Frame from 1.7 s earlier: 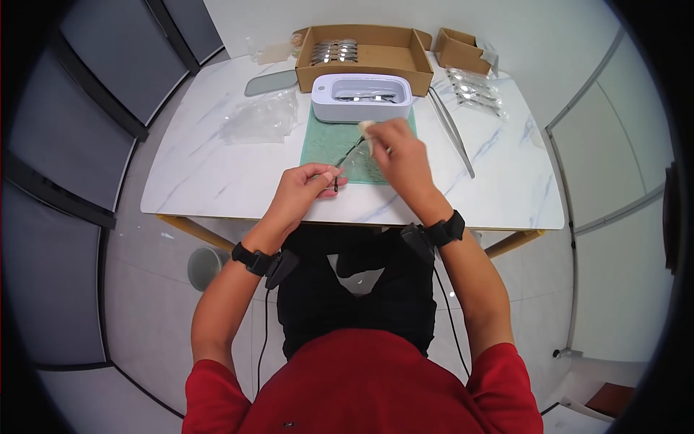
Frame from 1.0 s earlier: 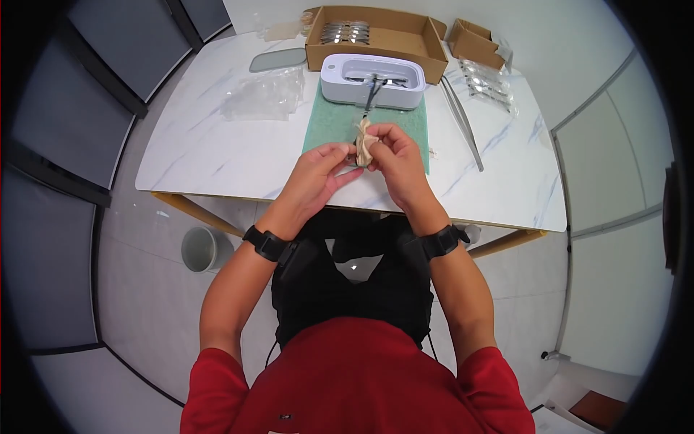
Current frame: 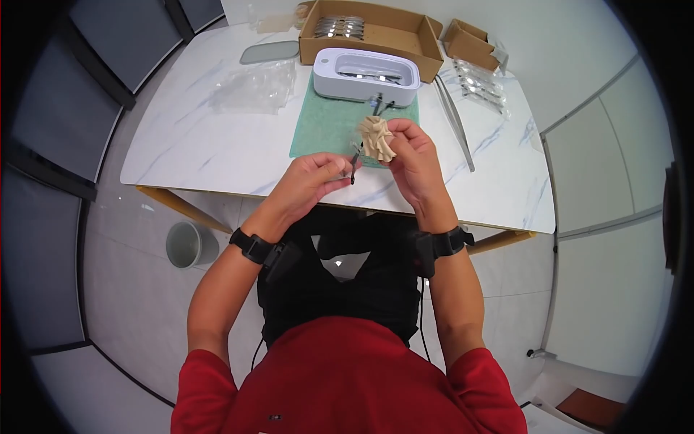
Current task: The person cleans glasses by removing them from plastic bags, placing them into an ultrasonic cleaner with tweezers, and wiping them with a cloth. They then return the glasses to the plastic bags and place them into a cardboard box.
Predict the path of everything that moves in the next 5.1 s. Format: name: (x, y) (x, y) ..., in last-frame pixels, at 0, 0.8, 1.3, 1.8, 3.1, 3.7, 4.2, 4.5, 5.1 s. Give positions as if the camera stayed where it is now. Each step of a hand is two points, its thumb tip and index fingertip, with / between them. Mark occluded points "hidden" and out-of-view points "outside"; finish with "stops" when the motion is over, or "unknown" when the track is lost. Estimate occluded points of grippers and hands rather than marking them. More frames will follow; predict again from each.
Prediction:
thin-framed glasses: (365, 139) (349, 146) (367, 140) (366, 142) (300, 140) (287, 154) (332, 164) (355, 159) (489, 116)
clear plastic bag: hidden hidden hidden (248, 99) (253, 125) (281, 157) (337, 164) (360, 159) (488, 116)
left hand: (339, 160)/(350, 167) (314, 160)/(318, 160) (274, 111)/(261, 118) (270, 108)/(261, 113) (269, 142)/(264, 146) (323, 173)/(317, 171) (307, 169)/(305, 159) (336, 166)/(332, 160) (321, 151)/(319, 144)
right hand: (389, 133)/(385, 123) (382, 130)/(373, 122) (402, 143)/(399, 138) (405, 146)/(401, 141) (321, 156)/(323, 148) (323, 152)/(327, 144) (373, 155)/(369, 149) (405, 143)/(398, 130) (516, 117)/(515, 117)

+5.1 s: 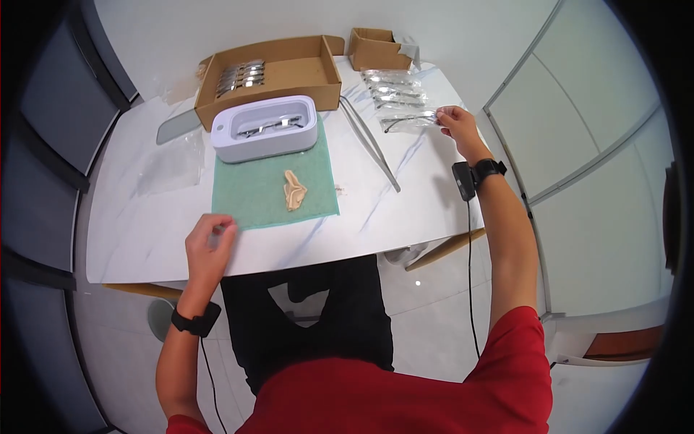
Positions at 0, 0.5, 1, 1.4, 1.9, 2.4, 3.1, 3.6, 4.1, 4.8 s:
thin-framed glasses: (270, 127) (270, 127) (270, 127) (270, 127) (270, 127) (270, 127) (266, 120) (248, 121) (248, 184) (248, 184)
beige wiping cloth: (294, 191) (294, 191) (294, 191) (300, 190) (308, 195) stops
long metal tweezers: (371, 142) (371, 142) (371, 142) (371, 142) (370, 142) (351, 99) (306, 118) (308, 126) (299, 142) (256, 72)
left hand: (231, 227)/(228, 221) (224, 229)/(222, 223) (219, 229)/(217, 223) (215, 231)/(212, 229) (211, 233)/(207, 233) (212, 233)/(209, 235) unknown
right hand: (438, 113)/(436, 113) (433, 111)/(440, 107) (329, 158)/(332, 146) (298, 192)/(300, 175) (370, 153)/(380, 135) (379, 122)/(373, 103) (347, 120)/(333, 109) (357, 142)/(339, 127) (341, 141)/(322, 121) (283, 67)/(279, 64)

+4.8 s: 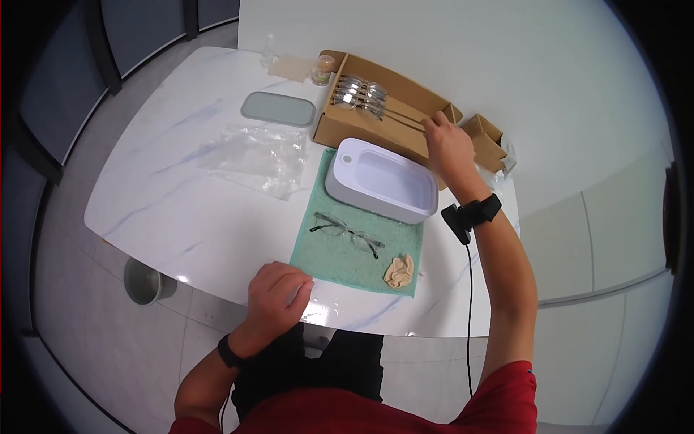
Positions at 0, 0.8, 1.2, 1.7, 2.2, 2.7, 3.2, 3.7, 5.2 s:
thin-framed glasses: (348, 233) (348, 233) (348, 233) (348, 233) (354, 234) (378, 267) (383, 279) (383, 269) (358, 276)
thin-framed glasses: (358, 106) (389, 175) (394, 180) stops
beige wiping cloth: (399, 271) (399, 271) (399, 271) (399, 271) (398, 272) (362, 271) (384, 265) (351, 289) (397, 250)
long metal tweezers: (403, 118) (448, 215) (448, 216) (487, 222) (456, 248) stops
left hand: (307, 283)/(305, 282) (307, 285)/(304, 287) (308, 282)/(305, 285) (308, 276)/(308, 268) (320, 228)/(324, 215) (346, 271)/(344, 265) (353, 297)/(354, 292) (351, 293)/(355, 292) (284, 173)/(263, 175)
right hand: (435, 136)/(432, 130) (488, 242)/(487, 228) (485, 239)/(484, 226) (483, 258)/(491, 252) (411, 287)/(421, 273) (382, 300)/(389, 293) (403, 290)/(412, 286) (375, 300)/(373, 292) (396, 288)/(396, 281)

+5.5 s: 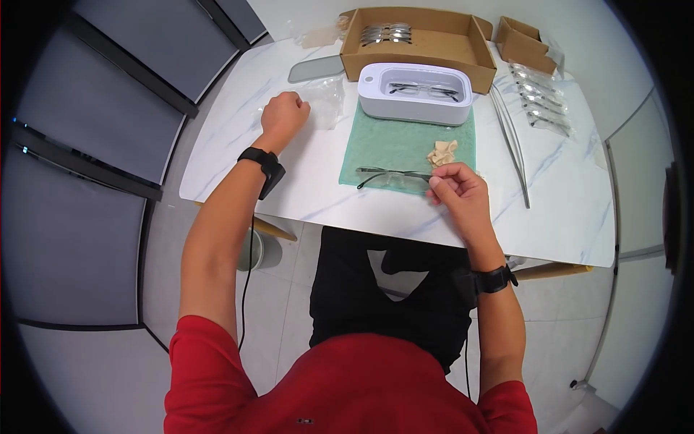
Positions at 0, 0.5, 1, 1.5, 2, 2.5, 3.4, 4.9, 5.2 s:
thin-framed glasses: (397, 176) (395, 180) (363, 150) (316, 171) (310, 175) (362, 183) (472, 169) (547, 138) (547, 138)
beige wiping cloth: (442, 153) (442, 153) (442, 153) (442, 153) (442, 153) (442, 153) (442, 153) (438, 160) (462, 174)
clear plastic bag: hidden (300, 110) (271, 125) (279, 143) (301, 175) (371, 184) (481, 171) (548, 137) (548, 137)
left hand: (307, 105)/(297, 112) (307, 104)/(295, 110) (285, 133)/(278, 142) (291, 155)/(289, 162) (341, 199)/(333, 201) (317, 174)/(316, 161) (428, 185)/(427, 177) (400, 188)/(398, 188) (397, 188)/(396, 188)
right hand: (433, 181)/(434, 175) (431, 184)/(432, 178) (402, 178)/(409, 166) (350, 197)/(352, 192) (351, 191)/(360, 181) (398, 190)/(399, 180) (516, 171)/(513, 156) (445, 164)/(443, 151) (486, 165)/(491, 150)

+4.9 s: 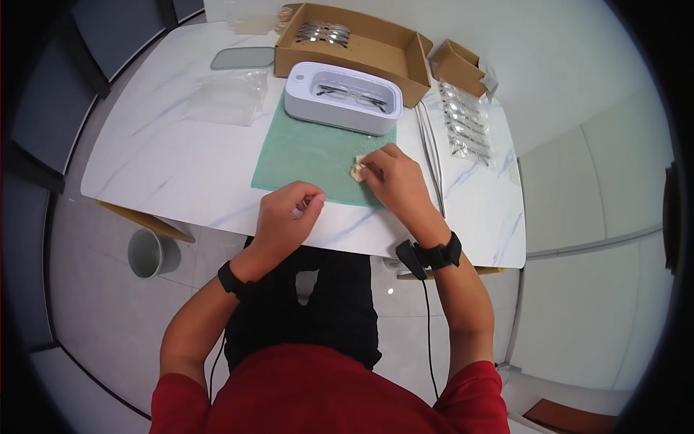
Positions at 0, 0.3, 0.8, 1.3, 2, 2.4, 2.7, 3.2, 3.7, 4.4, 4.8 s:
thin-framed glasses: (351, 97) (351, 97) (351, 97) (351, 97) (355, 76) (350, 76) (334, 144) (331, 151) stops
beige wiping cloth: (359, 168) (384, 184) stops
long metal tweezers: (432, 156) (432, 156) (439, 145) (424, 142) (424, 119) (422, 123) (393, 178) (458, 108) (430, 87) (362, 39) (370, 42)
right hand: (367, 174)/(366, 161) (409, 178)/(415, 164) (454, 182)/(457, 174) (460, 176)/(462, 158) (454, 149)/(454, 136) (470, 180)/(471, 166) (444, 210)/(442, 194) (491, 171)/(495, 151) (460, 132)/(462, 117) (386, 47)/(389, 46) (407, 52)/(407, 48)

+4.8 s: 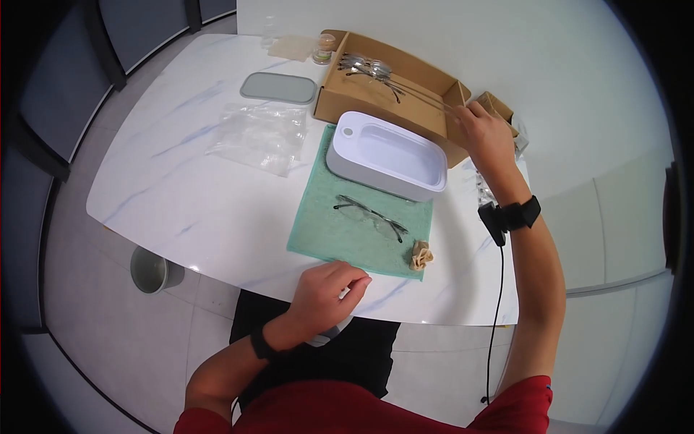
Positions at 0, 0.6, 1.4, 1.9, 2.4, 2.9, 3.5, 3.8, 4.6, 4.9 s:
thin-framed glasses: (371, 217) (371, 217) (371, 217) (371, 217) (374, 215) (390, 223) (387, 227) (369, 244) (362, 229) (348, 226)
thin-framed glasses: (374, 82) (395, 150) (396, 155) stops
beige wiping cloth: (421, 255) (421, 255) (421, 255) (421, 255) (409, 257) (388, 256) (383, 251) (404, 231) (361, 256) (395, 243)
long metal tweezers: (423, 98) (465, 187) (477, 197) (466, 215) stops
left hand: (365, 281)/(361, 280) (363, 280)/(359, 281) (364, 277)/(360, 278) (356, 242)/(359, 229) (343, 213)/(350, 195) (357, 236)/(354, 231) (354, 260)/(354, 258) (343, 273)/(341, 272) (351, 268)/(352, 272) (340, 262)/(338, 263)
right hand: (463, 120)/(463, 115) (508, 223)/(509, 209) (478, 233)/(484, 234) (439, 267)/(450, 248) (414, 267)/(422, 260) (398, 279)/(407, 273) (399, 272)/(406, 266) (415, 256)/(424, 250) (377, 272)/(376, 263) (405, 257)/(409, 247)

